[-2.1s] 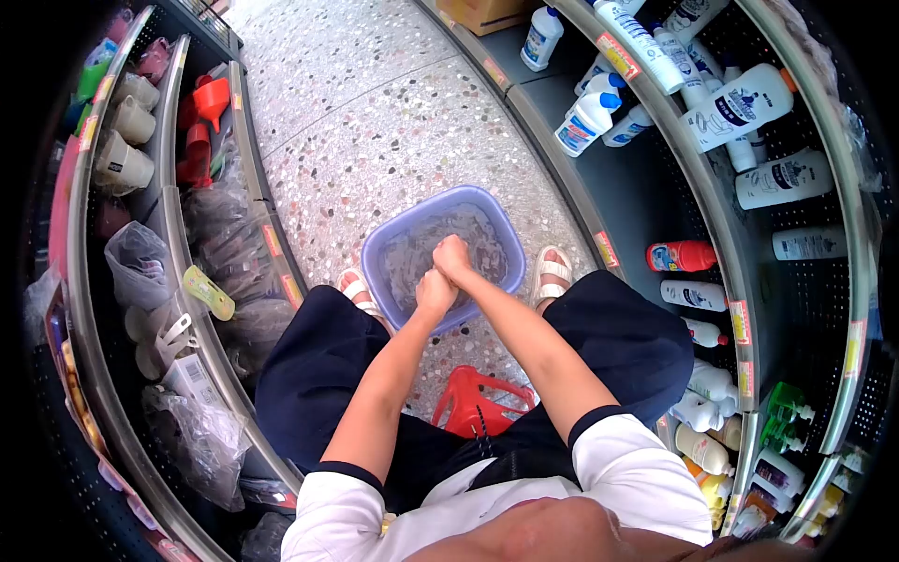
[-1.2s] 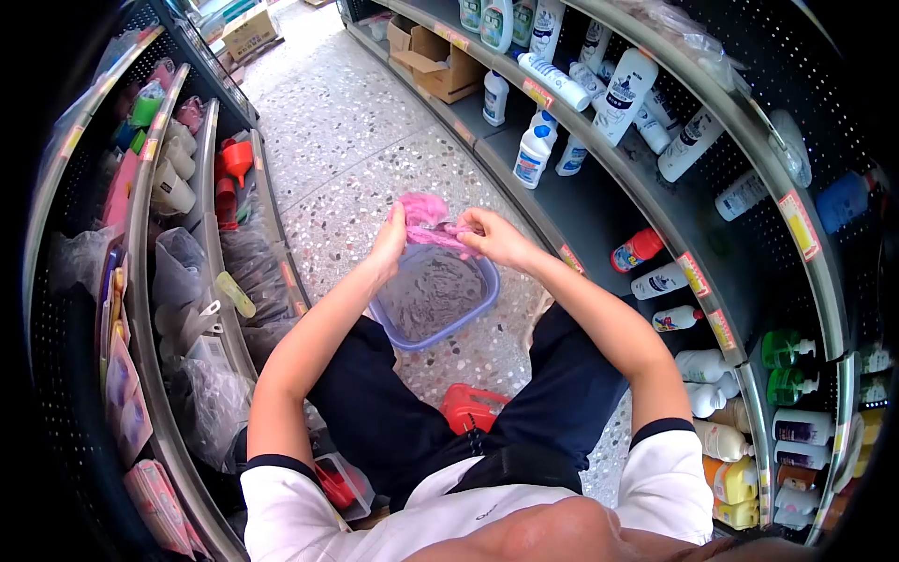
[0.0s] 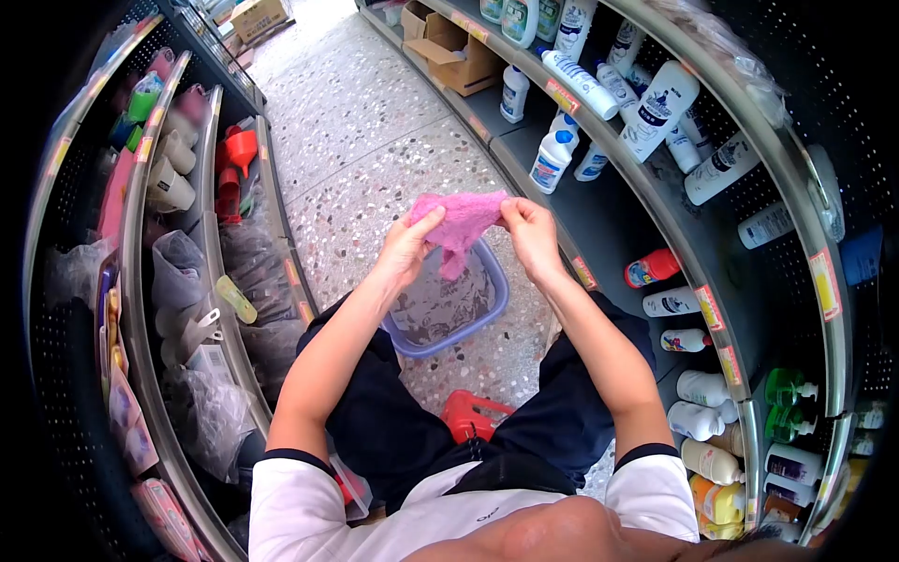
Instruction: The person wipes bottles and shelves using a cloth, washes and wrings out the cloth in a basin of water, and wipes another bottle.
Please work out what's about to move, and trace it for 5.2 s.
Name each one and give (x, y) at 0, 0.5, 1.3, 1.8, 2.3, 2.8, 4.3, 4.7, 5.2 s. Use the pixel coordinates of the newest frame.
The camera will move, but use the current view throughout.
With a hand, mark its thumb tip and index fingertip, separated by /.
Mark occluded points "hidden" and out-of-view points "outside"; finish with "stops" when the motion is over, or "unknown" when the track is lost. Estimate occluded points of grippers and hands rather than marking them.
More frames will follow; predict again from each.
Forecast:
pink cloth: (457, 225) (486, 250) (467, 264) (496, 240) (537, 235) (607, 245) (546, 214) (469, 223) (480, 283)
white cleaner bottle with blue cap: (552, 159) (552, 159) (552, 159) (552, 159) (552, 159) (552, 158) (461, 249) (455, 267) (435, 257)
left hand: (442, 209)/(447, 206) (453, 229)/(460, 216) (463, 222)/(486, 232) (496, 204)/(505, 221) (518, 207)/(513, 216) (569, 186)/(530, 155) (481, 282)/(446, 218) (463, 298)/(435, 241) (434, 281)/(404, 235)
right hand: (502, 200)/(490, 206) (524, 186)/(510, 196) (490, 220)/(448, 232) (509, 204)/(486, 215) (569, 203)/(547, 211) (633, 228)/(615, 227) (562, 243)/(548, 201) (474, 233)/(480, 217) (475, 223)/(462, 235)

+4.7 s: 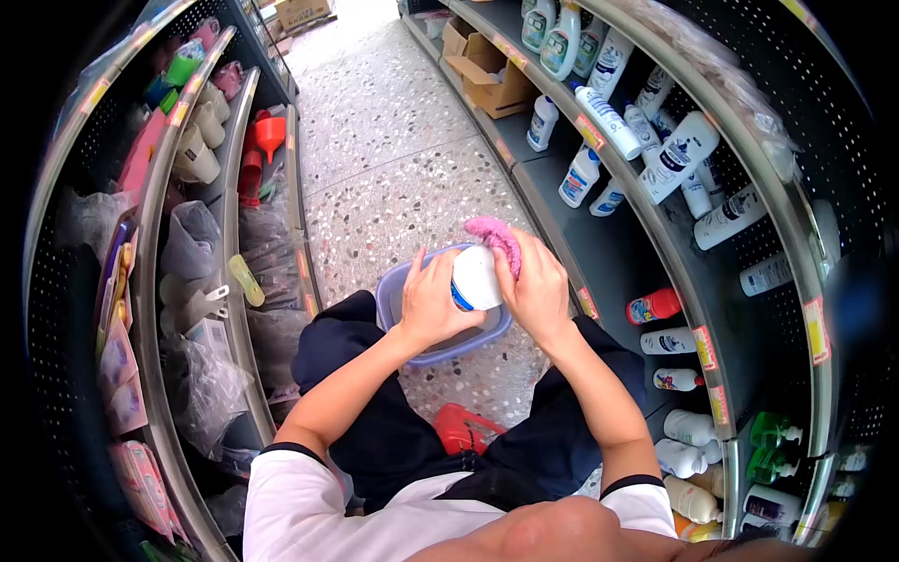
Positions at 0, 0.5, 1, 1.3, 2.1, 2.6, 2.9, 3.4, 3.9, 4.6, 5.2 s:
pink cloth: (499, 239) (497, 297) (509, 215) (502, 235) (517, 275) (470, 247) (472, 244) (502, 253) (474, 248) (483, 258) (478, 276)
white cleaner bottle with blue cap: (473, 280) (453, 268) (451, 249) (468, 263) (474, 255) (463, 259) (459, 262) (469, 269) (463, 266) (460, 261) (447, 246)
left hand: (479, 310)/(461, 253) (452, 291)/(432, 242) (469, 280)/(433, 230) (479, 296)/(452, 242) (487, 283)/(456, 233) (489, 279)/(455, 233) (488, 285)/(453, 238) (493, 294)/(463, 248) (490, 287)/(459, 245) (484, 291)/(454, 236) (477, 267)/(437, 223)
right hand: (502, 249)/(510, 235) (500, 240)/(486, 251) (506, 251)/(512, 208) (503, 243)/(506, 217) (524, 241)/(518, 227) (478, 286)/(468, 250) (491, 263)/(484, 236) (512, 247)/(504, 227) (484, 273)/(478, 240) (499, 268)/(489, 241) (496, 283)/(482, 261)

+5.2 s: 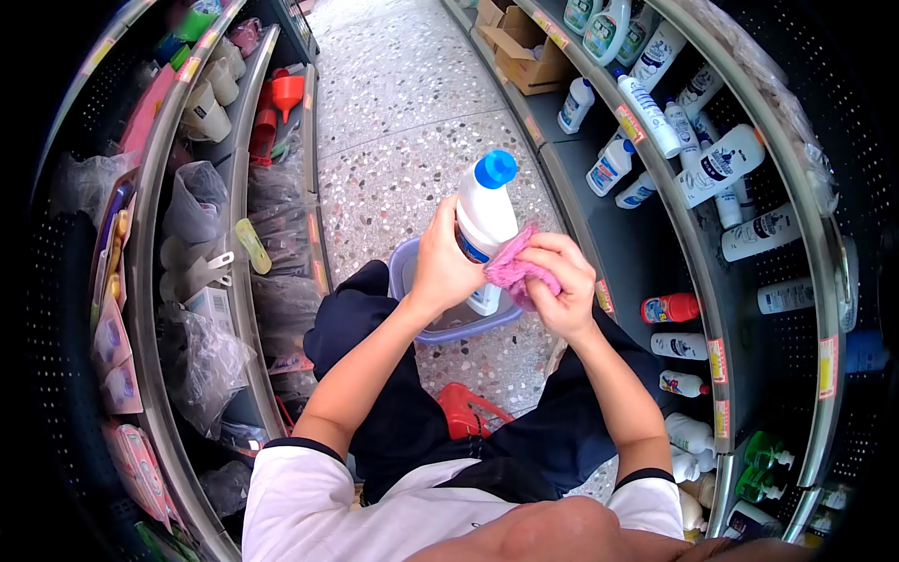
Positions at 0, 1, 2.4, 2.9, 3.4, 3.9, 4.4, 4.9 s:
pink cloth: (517, 268) (548, 231) (559, 232) (518, 247) (530, 241) (557, 231) (509, 263) (546, 252)
white cleaner bottle with blue cap: (485, 232) (514, 274) (521, 287) (502, 263) (508, 275) (517, 284) (499, 268) (498, 258)
left hand: (513, 257)/(473, 204) (522, 301)/(518, 233) (522, 325)/(531, 245) (511, 288)/(513, 219) (514, 302)/(518, 229) (517, 319)/(525, 237) (509, 300)/(511, 225) (493, 283)/(503, 219)
right hand: (534, 277)/(523, 253) (545, 239)/(543, 212) (556, 228)/(541, 214) (521, 278)/(525, 243) (526, 274)/(532, 234) (550, 246)/(549, 221) (513, 293)/(512, 253) (566, 222)/(546, 217)

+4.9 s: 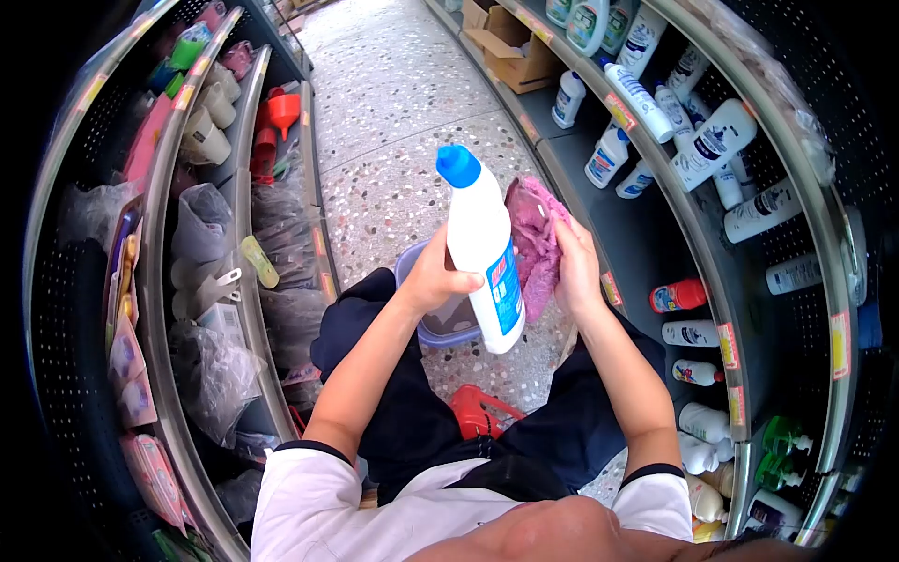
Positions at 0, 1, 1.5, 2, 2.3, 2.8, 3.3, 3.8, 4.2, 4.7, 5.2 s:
pink cloth: (535, 246) (490, 234) (468, 281) (478, 283) (488, 268) (473, 284) (501, 290) (495, 334) (509, 295) (519, 249) (491, 251)
white cleaner bottle with blue cap: (486, 256) (475, 238) (436, 207) (462, 234) (480, 250) (445, 221) (432, 229) (437, 236) (437, 216) (454, 182) (453, 182)
left hand: (479, 280)/(490, 217) (477, 241)/(471, 202) (444, 216)/(439, 198) (469, 235)/(462, 212) (473, 238)/(480, 224) (433, 213)/(445, 205) (396, 202)/(422, 193) (378, 207)/(445, 189) (362, 197)/(412, 167) (447, 202)/(437, 182) (438, 210)/(434, 177)
right hand: (553, 215)/(533, 211) (492, 266)/(491, 224) (484, 313)/(466, 281) (494, 307)/(476, 282) (499, 292)/(484, 265) (489, 311)/(468, 286) (501, 281)/(493, 264) (507, 280)/(474, 278) (499, 293)/(487, 253) (492, 259)/(513, 220) (482, 284)/(483, 233)

